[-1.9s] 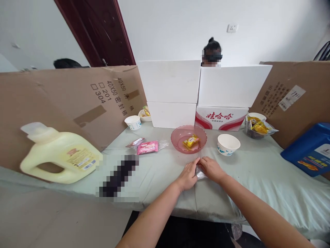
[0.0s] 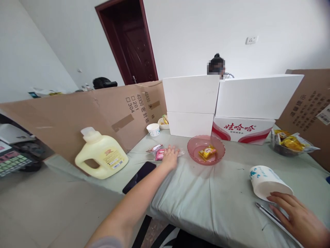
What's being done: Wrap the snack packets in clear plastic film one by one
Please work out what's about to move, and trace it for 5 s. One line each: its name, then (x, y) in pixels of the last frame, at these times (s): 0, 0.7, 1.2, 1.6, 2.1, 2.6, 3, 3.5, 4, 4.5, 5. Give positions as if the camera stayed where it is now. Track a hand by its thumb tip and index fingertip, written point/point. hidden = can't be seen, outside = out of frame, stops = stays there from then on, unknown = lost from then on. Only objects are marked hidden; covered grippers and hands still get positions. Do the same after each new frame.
clear plastic film: (178, 152) (179, 163) (189, 170) (190, 169) (201, 182) (202, 190) (199, 187) (216, 199) (189, 196) (205, 220) (213, 232)
pink snack packet: (161, 154) (176, 160) (176, 168) (173, 167) (197, 180) (201, 187) (198, 186) (210, 197) (209, 200) (209, 200) (212, 199)
white paper bowl with teal pattern: (269, 183) (258, 166) stops
white pen: (276, 222) (276, 222) (276, 222) (276, 222) (289, 231) (255, 213) (269, 220) (285, 227) (266, 212) stops
left hand: (176, 162)/(180, 152) (170, 152)/(171, 151) (190, 180)/(189, 167) (187, 169)/(190, 165) (194, 178)/(199, 179) (196, 184)/(195, 174) (200, 189)/(193, 173) (211, 203)/(207, 185) (175, 184)/(175, 182) (197, 235)/(195, 235) (209, 212)/(215, 195)
right hand: (269, 206)/(263, 197) (262, 177)/(257, 177) (264, 207)/(262, 195) (269, 230)/(267, 214) (270, 228)/(268, 214) (261, 217)/(246, 206) (212, 194)/(203, 191) (243, 208)/(241, 197) (245, 232)/(236, 233) (236, 233)/(232, 236) (227, 202)/(219, 188)

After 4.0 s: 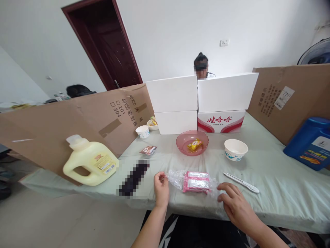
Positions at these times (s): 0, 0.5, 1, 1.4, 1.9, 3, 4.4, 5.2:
clear plastic film: (179, 180) (194, 196) (200, 204) (200, 202) (194, 199) (190, 185) (196, 187) (198, 181)
pink snack packet: (197, 182) (197, 182) (201, 181) (198, 185) (196, 186) (191, 140) stops
left hand: (167, 175)/(167, 174) (189, 211)/(187, 212) (199, 192)/(202, 178) (192, 194)/(198, 180) (190, 194)/(197, 173) (192, 143)/(187, 140) (167, 209)/(171, 189) (171, 174)/(171, 174)
right hand: (225, 198)/(218, 201) (219, 202)/(217, 206) (213, 181)/(206, 172) (212, 183)/(206, 175) (211, 182)/(206, 175) (210, 183)/(206, 176) (226, 205)/(221, 191) (226, 186)/(224, 183)

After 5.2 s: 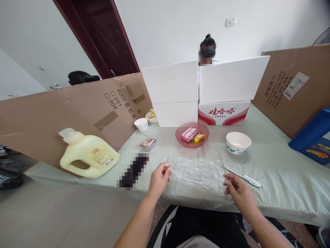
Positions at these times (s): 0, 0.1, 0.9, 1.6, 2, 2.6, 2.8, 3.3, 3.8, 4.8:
clear plastic film: (197, 174) (198, 172) (199, 171) (198, 171) (191, 172) (196, 181) (198, 181) (199, 177) (201, 176) (203, 184)
left hand: (170, 168)/(170, 168) (172, 164)/(173, 163) (176, 162)/(174, 161) (199, 178)/(197, 164) (170, 176)/(170, 166) (165, 193)/(170, 189) (165, 190)/(168, 191) (171, 168)/(173, 169) (188, 174)/(190, 170) (181, 179)/(179, 170)
right hand: (226, 180)/(224, 177) (224, 175)/(223, 170) (221, 168)/(222, 171) (201, 176)/(201, 163) (210, 185)/(209, 170) (227, 202)/(223, 201) (230, 195)/(226, 194) (227, 176)/(227, 178) (225, 175)/(226, 179) (234, 205)/(227, 194)

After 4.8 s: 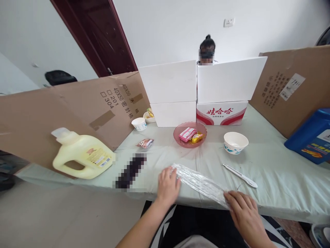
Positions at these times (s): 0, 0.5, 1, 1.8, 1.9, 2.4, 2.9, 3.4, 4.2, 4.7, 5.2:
clear plastic film: (201, 184) (202, 177) (197, 173) (198, 176) (199, 171) (200, 176) (200, 184) (197, 173) (197, 171) (210, 169) hidden
left hand: (179, 179)/(177, 170) (209, 223)/(210, 189) (204, 209)/(202, 180) (194, 167)/(197, 168) (192, 167)/(197, 168) (197, 170)/(201, 166) (199, 180)/(204, 171) (191, 172)/(199, 159) (197, 174)/(199, 167) (189, 169)/(195, 166) (190, 170)/(195, 166)
right hand: (231, 205)/(224, 194) (221, 191)/(215, 189) (195, 160)/(192, 159) (198, 159)/(195, 156) (200, 158)/(197, 154) (204, 203)/(196, 186) (204, 195)/(198, 197) (200, 167)/(197, 166) (203, 170)/(198, 166) (219, 169)/(213, 172) unknown

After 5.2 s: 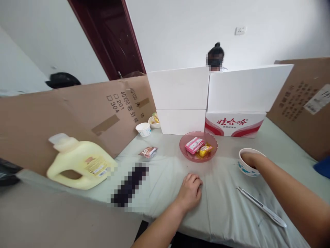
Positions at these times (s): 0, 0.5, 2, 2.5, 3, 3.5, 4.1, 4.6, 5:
red-brown snack packet: (148, 152) (151, 151) (207, 201) (209, 202) (219, 203) (213, 208) (215, 207) (218, 211) (198, 163)
clear plastic film: (148, 152) (151, 151) (208, 200) (210, 203) (221, 205) (213, 204) (218, 218) (226, 238) (208, 214)
white pen: (262, 207) (262, 207) (246, 206) (282, 226) stops
left hand: (198, 191)/(204, 187) (154, 155)/(154, 149) (199, 187)/(203, 186) (205, 195)/(206, 195) (215, 209)/(213, 190) (181, 200)/(180, 197) (201, 214)/(207, 217) (214, 217)/(224, 206) (205, 170)/(204, 159)

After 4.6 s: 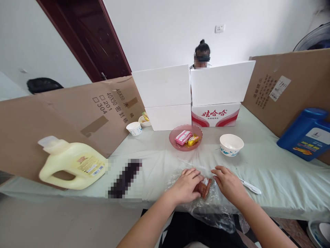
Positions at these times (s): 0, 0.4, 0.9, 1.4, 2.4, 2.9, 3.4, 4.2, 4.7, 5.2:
red-brown snack packet: (204, 187) (186, 150) (183, 142) stops
clear plastic film: (207, 201) (194, 188) (200, 196) (191, 185) (194, 182) (194, 180) (193, 181) (197, 187) (198, 179) (196, 177)
left hand: (199, 189)/(207, 180) (189, 154)/(189, 145) (201, 183)/(204, 176) (172, 174)/(174, 168) (168, 174)/(170, 173) (170, 168)/(170, 164) (191, 182)/(191, 169) (167, 199)/(172, 201) (172, 172)/(175, 172) (194, 186)/(194, 173)
right hand: (216, 175)/(211, 172) (217, 180)/(213, 174) (217, 180)/(214, 174) (224, 185)/(220, 177) (221, 181)/(219, 181) (221, 180)/(220, 172) (196, 185)/(196, 169) (229, 207)/(225, 204) (223, 178)/(222, 178) (204, 187)/(201, 174)

